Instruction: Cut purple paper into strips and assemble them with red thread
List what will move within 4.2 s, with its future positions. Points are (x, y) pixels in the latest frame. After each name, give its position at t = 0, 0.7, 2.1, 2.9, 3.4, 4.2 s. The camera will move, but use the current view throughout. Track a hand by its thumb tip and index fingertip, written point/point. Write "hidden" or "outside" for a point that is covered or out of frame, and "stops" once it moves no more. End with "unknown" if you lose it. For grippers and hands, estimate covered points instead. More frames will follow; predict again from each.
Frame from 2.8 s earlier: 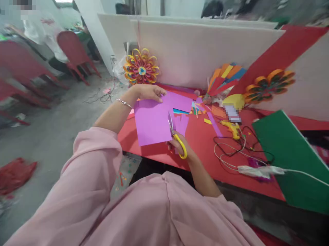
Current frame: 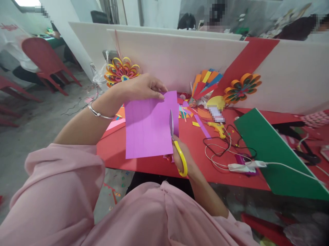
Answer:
yellow-handled scissors: (174, 140) (174, 147) (172, 144) stops
left hand: (163, 100)/(166, 97) (161, 102)/(166, 99) (161, 104)/(162, 102) stops
right hand: (167, 144)/(163, 144) (167, 150)/(163, 149) (165, 148)/(162, 147) (166, 147)/(163, 146) (166, 151)/(165, 150) (165, 150)/(163, 148)

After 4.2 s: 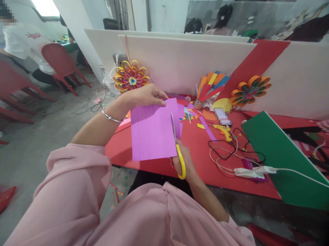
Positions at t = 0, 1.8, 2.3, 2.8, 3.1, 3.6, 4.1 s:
purple paper sheet: (154, 130) (156, 136) (155, 137) (155, 139) (154, 138) (153, 137) (154, 135)
yellow-handled scissors: (176, 143) (177, 142) (177, 141) (175, 137) (174, 136) (173, 135) (172, 132)
left hand: (165, 105)/(167, 103) (168, 112)/(171, 110) (168, 113)/(171, 112) (167, 116)/(172, 111) (165, 116)/(169, 113) stops
right hand: (169, 150)/(167, 148) (169, 146)/(168, 146) (171, 144)/(168, 144) (166, 139)/(166, 137) (166, 139)/(165, 136) (169, 132)/(166, 137) (167, 131)/(165, 134)

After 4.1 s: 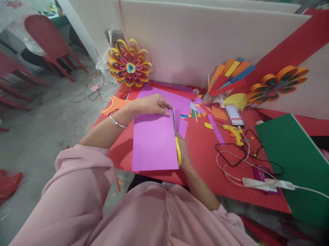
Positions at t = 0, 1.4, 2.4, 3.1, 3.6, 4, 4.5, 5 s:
purple paper sheet: (155, 139) (172, 102) (171, 96) (174, 95) (174, 94) (172, 95) stops
yellow-handled scissors: (176, 137) (193, 102) (189, 103) (192, 103) (189, 104) (187, 104) stops
left hand: (169, 116)/(171, 114) (168, 106)/(167, 106) (166, 106)/(166, 102) (164, 111)/(167, 105) (166, 107)/(166, 102) (170, 109)/(170, 111) stops
right hand: (171, 135)/(168, 138) (183, 103)/(187, 102) (179, 105)/(183, 103) (182, 104)/(187, 101) unknown

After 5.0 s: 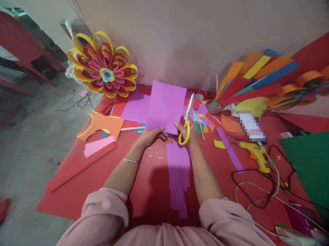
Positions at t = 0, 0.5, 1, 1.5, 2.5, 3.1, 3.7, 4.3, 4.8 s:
purple paper sheet: (166, 108) (163, 107) (164, 106) (163, 106) (138, 89) (127, 159) (126, 169) (128, 181) (131, 179)
yellow-handled scissors: (186, 120) (186, 119) (186, 119) (187, 119) hidden outside outside outside outside
left hand: (166, 128)/(165, 129) (165, 127)/(164, 127) (165, 127)/(164, 127) (165, 127)/(164, 127) (155, 127)/(152, 125) (157, 217)/(148, 179) (160, 234)/(147, 180) outside/(147, 191) (161, 243)/(149, 198)

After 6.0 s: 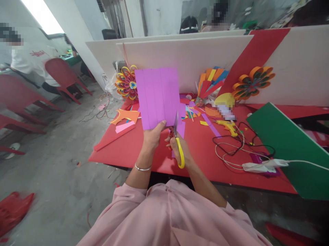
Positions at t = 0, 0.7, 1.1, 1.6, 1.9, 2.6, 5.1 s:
purple paper sheet: (158, 98) (159, 99) (159, 99) (159, 100) (158, 100) (158, 101) (166, 106)
left hand: (167, 119)/(161, 113) (167, 120)/(162, 117) (166, 120)/(162, 117) (166, 120)/(162, 120) (166, 121)/(161, 119) (166, 121)/(161, 121) (169, 121)/(170, 130)

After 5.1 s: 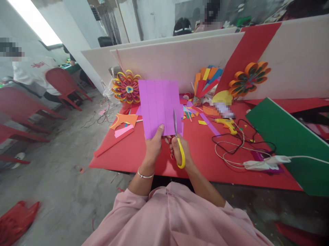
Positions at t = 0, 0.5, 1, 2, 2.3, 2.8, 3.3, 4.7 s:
purple paper sheet: (160, 109) (160, 109) (159, 108) (157, 115) (148, 112) (156, 120) hidden (159, 129)
yellow-handled scissors: hidden (177, 137) (177, 136) (178, 142) (179, 148) (184, 143) (183, 142) (182, 148)
left hand: (164, 124)/(166, 133) (164, 124)/(165, 133) (161, 124)/(162, 129) (151, 116)/(150, 115) (143, 113)/(142, 111) (151, 120)/(151, 118) unknown

